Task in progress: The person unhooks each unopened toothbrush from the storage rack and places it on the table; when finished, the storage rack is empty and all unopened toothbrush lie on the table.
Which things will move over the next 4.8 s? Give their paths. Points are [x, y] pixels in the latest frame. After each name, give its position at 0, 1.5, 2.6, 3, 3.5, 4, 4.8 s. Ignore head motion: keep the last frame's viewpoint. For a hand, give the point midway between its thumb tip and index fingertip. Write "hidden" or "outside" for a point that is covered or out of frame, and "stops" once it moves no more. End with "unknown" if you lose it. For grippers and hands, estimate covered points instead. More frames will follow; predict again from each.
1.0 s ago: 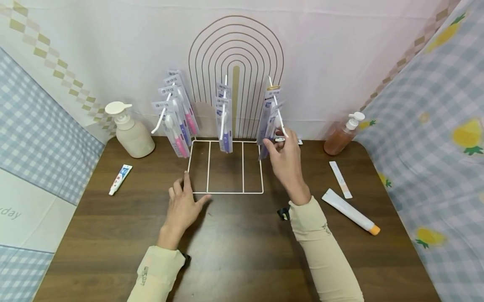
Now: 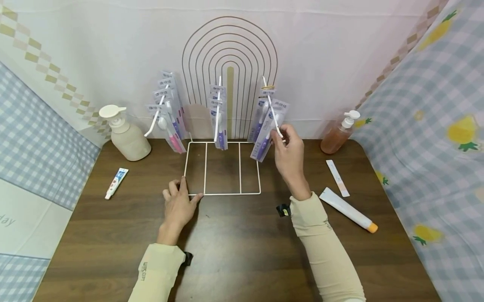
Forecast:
packaged purple toothbrush: [268, 133] [267, 177] stops
packaged purple toothbrush: [259, 122] [259, 122] [259, 122] [259, 122] [262, 121] [270, 121] [278, 167]
right hand: [275, 132] [271, 165] [271, 152] [266, 125] [268, 125] [275, 124] [281, 157]

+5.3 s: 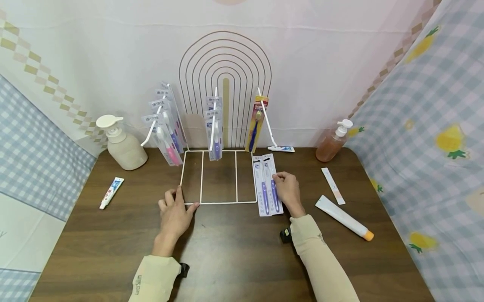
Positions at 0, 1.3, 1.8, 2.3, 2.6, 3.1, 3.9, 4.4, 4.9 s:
blue toothbrush in yellow pack: [256, 124] [256, 124] [256, 124] [259, 124] [269, 129] [282, 172] [280, 183] stops
right hand: [275, 175] [276, 177] [265, 134] [263, 128] [274, 131] [284, 163] [283, 174] stops

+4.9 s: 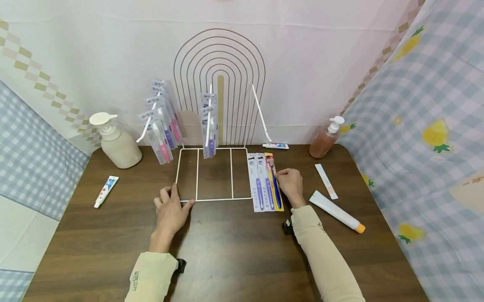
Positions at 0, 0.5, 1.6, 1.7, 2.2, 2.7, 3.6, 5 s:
blue toothbrush in yellow pack: [275, 181] [273, 170] stops
packaged purple toothbrush: [209, 134] [209, 134] [210, 137] [212, 136] [219, 135] [231, 145] [271, 167] [284, 181]
right hand: [277, 175] [267, 160] [214, 137] [216, 136] [223, 136] [235, 144] [273, 154] [286, 168]

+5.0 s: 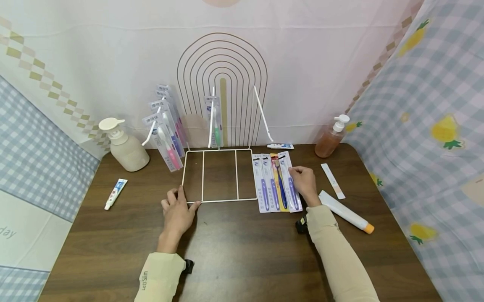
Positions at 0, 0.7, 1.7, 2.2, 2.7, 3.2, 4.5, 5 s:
packaged green toothbrush: [216, 122] [216, 122] [216, 122] [216, 122] [216, 122] [215, 123] [231, 130] [242, 150]
right hand: [291, 168] [291, 169] [293, 166] [262, 143] [226, 126] [219, 122] [237, 128] [246, 144]

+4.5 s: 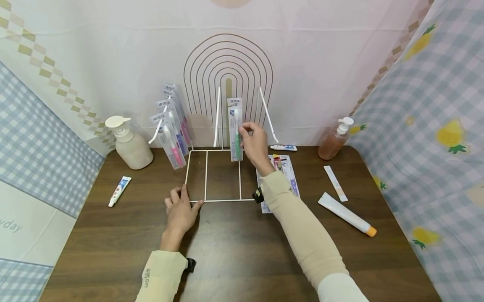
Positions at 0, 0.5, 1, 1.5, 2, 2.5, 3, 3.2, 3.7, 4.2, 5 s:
packaged green toothbrush: [235, 130] [245, 150] [264, 161] [289, 168] [300, 178] [300, 181] stops
left hand: [194, 191] [195, 191] [195, 191] [194, 192] [195, 192] [195, 191] [194, 191] [194, 191] [194, 191] [195, 191] [169, 148]
right hand: [241, 129] [250, 144] [267, 150] [294, 156] [305, 168] [305, 173] [304, 174] [305, 174] [264, 177] [254, 190] [255, 190]

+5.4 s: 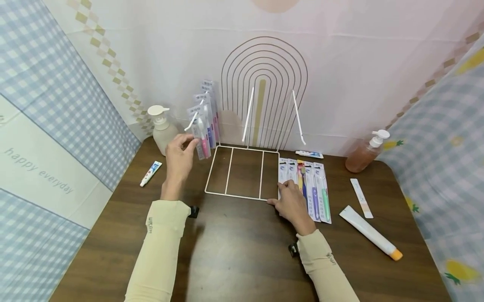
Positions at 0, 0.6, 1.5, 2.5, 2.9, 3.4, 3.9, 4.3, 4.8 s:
packaged pink toothbrush: [200, 135] [214, 145] [204, 181] stops
left hand: [200, 138] [212, 147] [204, 175] [199, 175] [198, 175] [199, 176] [199, 150] [204, 122] [206, 124]

